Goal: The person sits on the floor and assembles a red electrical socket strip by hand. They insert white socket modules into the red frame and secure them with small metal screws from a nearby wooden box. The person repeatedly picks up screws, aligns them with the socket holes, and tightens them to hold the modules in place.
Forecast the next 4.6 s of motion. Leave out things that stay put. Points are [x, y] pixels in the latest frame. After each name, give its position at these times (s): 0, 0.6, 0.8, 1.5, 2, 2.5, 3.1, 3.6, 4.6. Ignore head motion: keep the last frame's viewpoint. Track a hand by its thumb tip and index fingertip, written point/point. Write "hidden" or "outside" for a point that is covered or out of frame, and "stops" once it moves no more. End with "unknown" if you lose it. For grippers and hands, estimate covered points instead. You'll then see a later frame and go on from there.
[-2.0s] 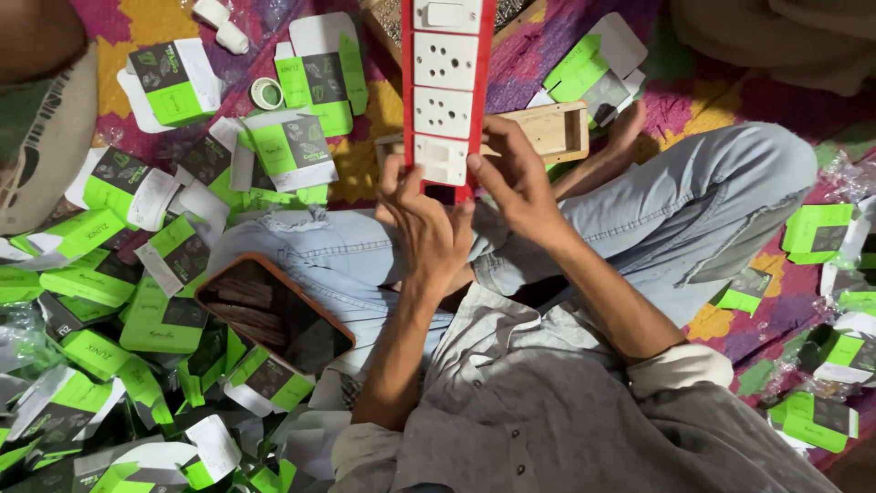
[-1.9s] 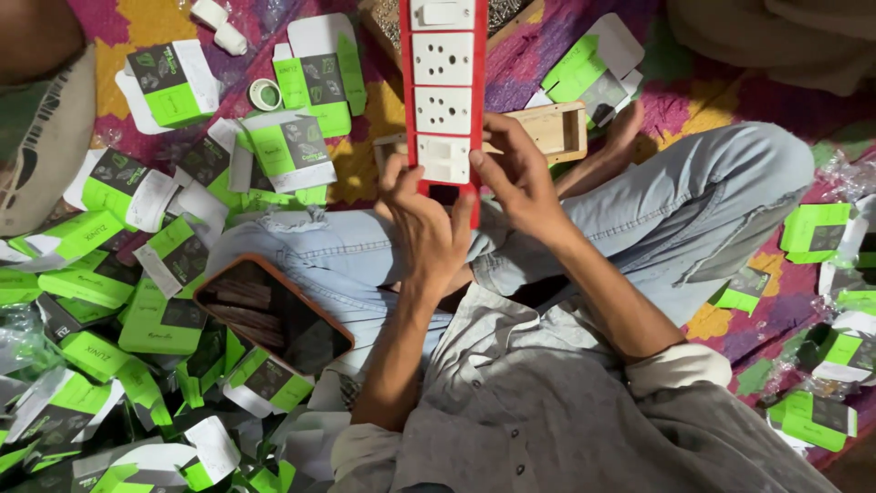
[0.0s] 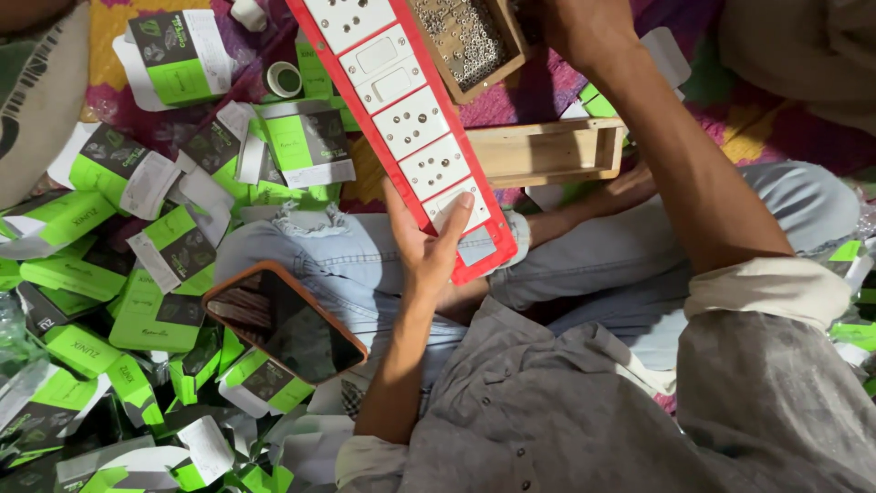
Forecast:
red socket strip: [400, 103] [402, 103] [402, 104] [403, 107] [410, 111] [408, 116] [478, 117] [548, 243] [464, 248]
left hand: [466, 196]/[421, 162] [469, 197]/[421, 161] [468, 198]/[420, 160] [470, 192]/[425, 159] [472, 191]/[427, 165] [471, 193]/[425, 170] [547, 242]/[517, 172] [604, 296]/[656, 231] [412, 201]/[479, 176]

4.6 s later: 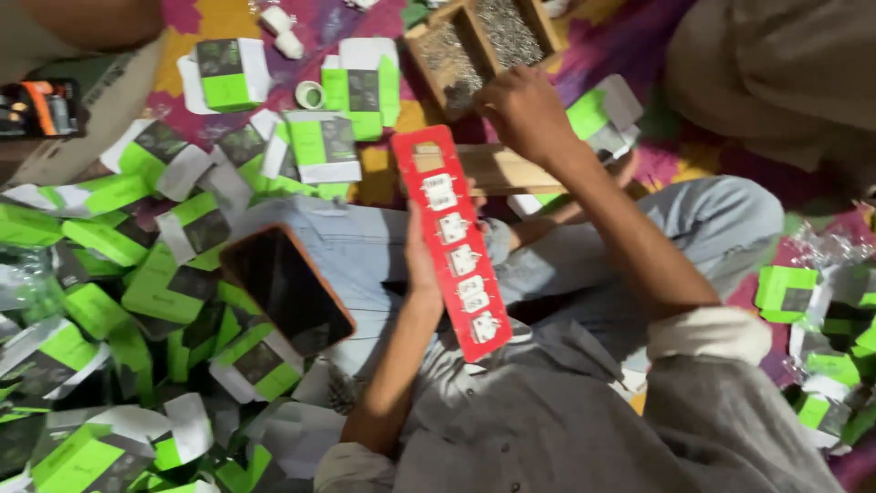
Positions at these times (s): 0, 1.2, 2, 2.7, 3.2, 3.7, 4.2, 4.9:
red socket strip: [452, 244] [458, 238] [470, 241] [470, 242] [470, 242] [471, 245] [460, 242] [459, 243]
left hand: [408, 199]/[467, 182] [421, 205]/[475, 198] [430, 209]/[480, 202] [432, 212]/[483, 209] [432, 212]/[481, 208] [434, 212]/[483, 205] [416, 206]/[468, 193] [413, 209]/[460, 192]
right hand: [486, 115]/[479, 105] [502, 182]/[511, 181] [492, 190]/[489, 176] [490, 192]/[491, 179] [488, 193]/[493, 180] [485, 202]/[488, 183] [483, 212]/[480, 189] [482, 205]/[480, 182]

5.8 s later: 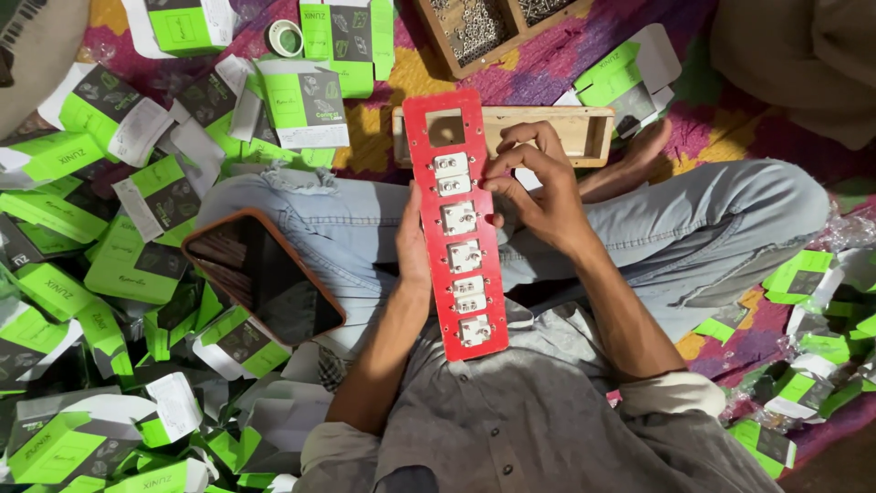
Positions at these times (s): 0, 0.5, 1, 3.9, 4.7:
red socket strip: [457, 225] [455, 226] [452, 225] [487, 199] [490, 192]
white socket module: hidden hidden hidden outside [539, 104]
left hand: [408, 184]/[463, 167] [408, 181]/[468, 172] [407, 175]/[467, 167] [512, 158]/[489, 148] [518, 161]/[500, 139]
right hand: [486, 182]/[490, 166] [482, 183]/[484, 166] [478, 189]/[481, 160] outside [556, 104]/[593, 74]

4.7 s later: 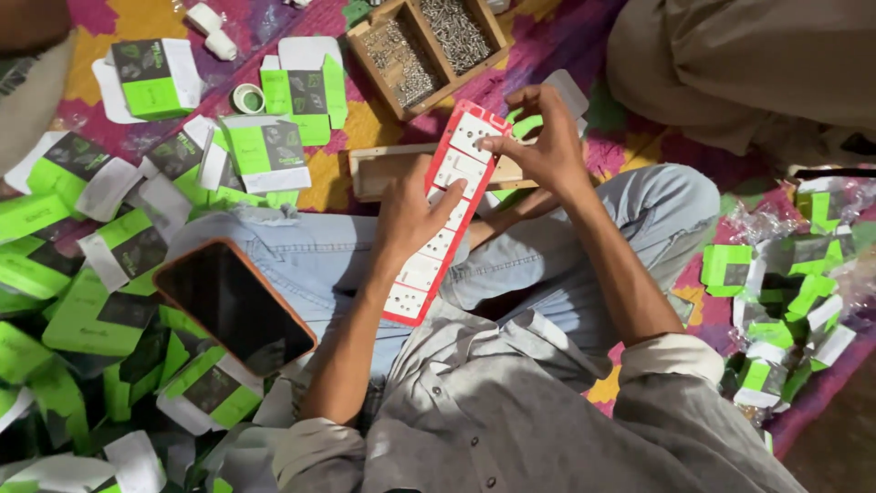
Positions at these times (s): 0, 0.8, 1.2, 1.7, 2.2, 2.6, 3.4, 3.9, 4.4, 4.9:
red socket strip: [443, 215] [448, 216] [451, 214] [450, 214] [450, 217] [445, 217] [448, 220] [455, 217] [430, 202] [398, 222]
white socket module: [475, 136] [480, 141] [482, 143] [478, 142] [478, 140] [478, 149] [480, 154] [479, 153] [434, 121] [356, 128]
left hand: [464, 184]/[446, 168] [468, 184]/[446, 176] [469, 186]/[446, 177] [467, 186]/[444, 180] [468, 184]/[444, 178] [469, 189]/[443, 183] [472, 191]/[445, 187] [486, 219]/[444, 153] [452, 172]/[408, 119] [350, 170]/[384, 138]
right hand: [488, 134]/[515, 108] [477, 42]/[472, 39] [477, 49]/[474, 36] [475, 47]/[471, 45] [481, 114]/[480, 102] [479, 140]/[479, 126] [478, 143]/[483, 123] [471, 140]/[482, 112] [490, 76]/[489, 79] [413, 69]/[394, 55]

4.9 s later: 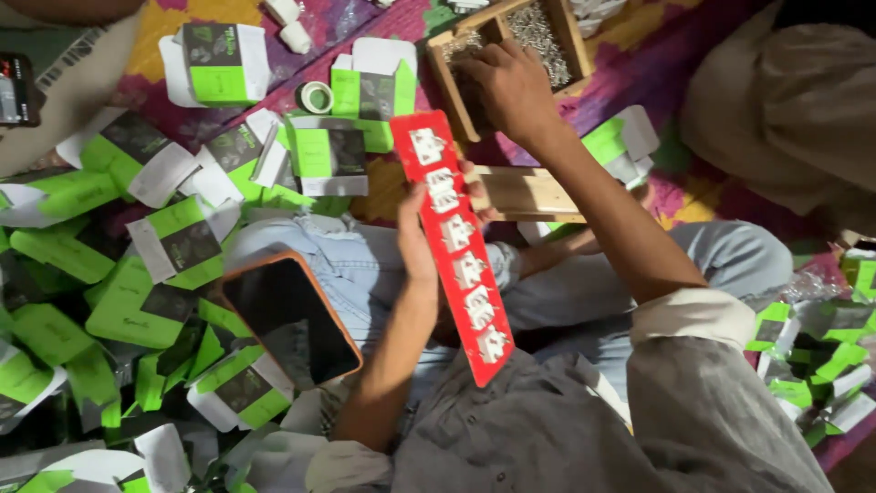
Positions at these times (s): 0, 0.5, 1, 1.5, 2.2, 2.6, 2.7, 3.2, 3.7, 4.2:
red socket strip: [454, 246] [467, 239] [478, 247] [482, 263] [487, 266] [488, 265] [488, 266] [484, 263] stops
white socket module: [426, 145] [448, 146] [464, 153] [487, 171] [490, 173] [493, 174] [493, 174] [486, 169] [480, 167] [480, 166]
left hand: [415, 188]/[452, 158] [427, 186]/[466, 148] [439, 188]/[482, 155] [451, 200]/[496, 203] [456, 201]/[504, 202] [459, 202]/[507, 203] [459, 202]/[506, 202] [453, 199]/[499, 193] [446, 199]/[494, 195] [445, 196]/[495, 191]
right hand: [485, 84]/[467, 67] [478, 79]/[477, 71] [543, 125]/[552, 124] [535, 178]/[534, 163] [523, 179]/[524, 168] [523, 180]/[524, 168] [523, 179]/[525, 169] [517, 190]/[527, 169] [511, 195]/[521, 173] [508, 196]/[522, 175]

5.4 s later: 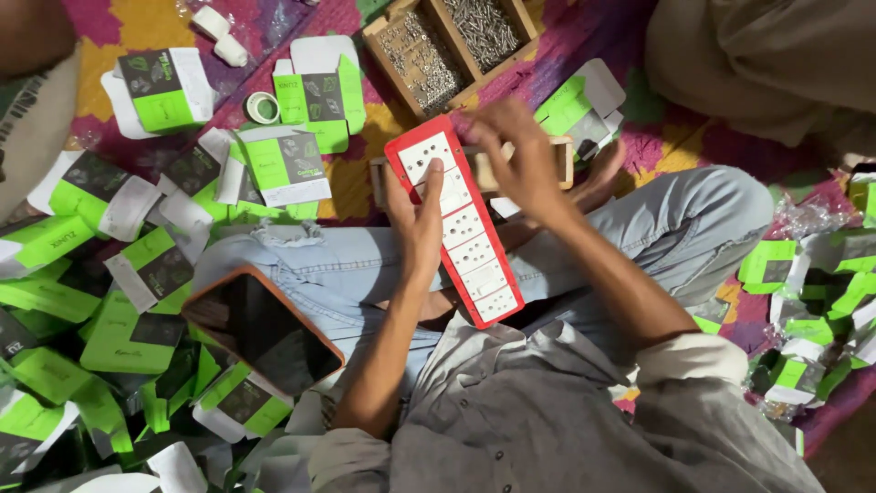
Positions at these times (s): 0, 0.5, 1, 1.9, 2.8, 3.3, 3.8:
red socket strip: [456, 222] [460, 223] [461, 223] [461, 227] [459, 225] [434, 230] [436, 234]
white socket module: [426, 155] [434, 154] [433, 155] [431, 157] [422, 148] [432, 127] [454, 134]
left hand: [436, 165]/[418, 149] [443, 162]/[430, 150] [443, 163]/[430, 151] [443, 165]/[426, 150] [476, 193]/[428, 147] [406, 164]/[418, 133] [417, 174]/[438, 129]
right hand: [480, 128]/[474, 111] [488, 42]/[486, 39] [478, 69]/[476, 64] [459, 164]/[459, 147] [458, 164]/[447, 142] [436, 86]/[423, 61] [442, 75]/[440, 69]

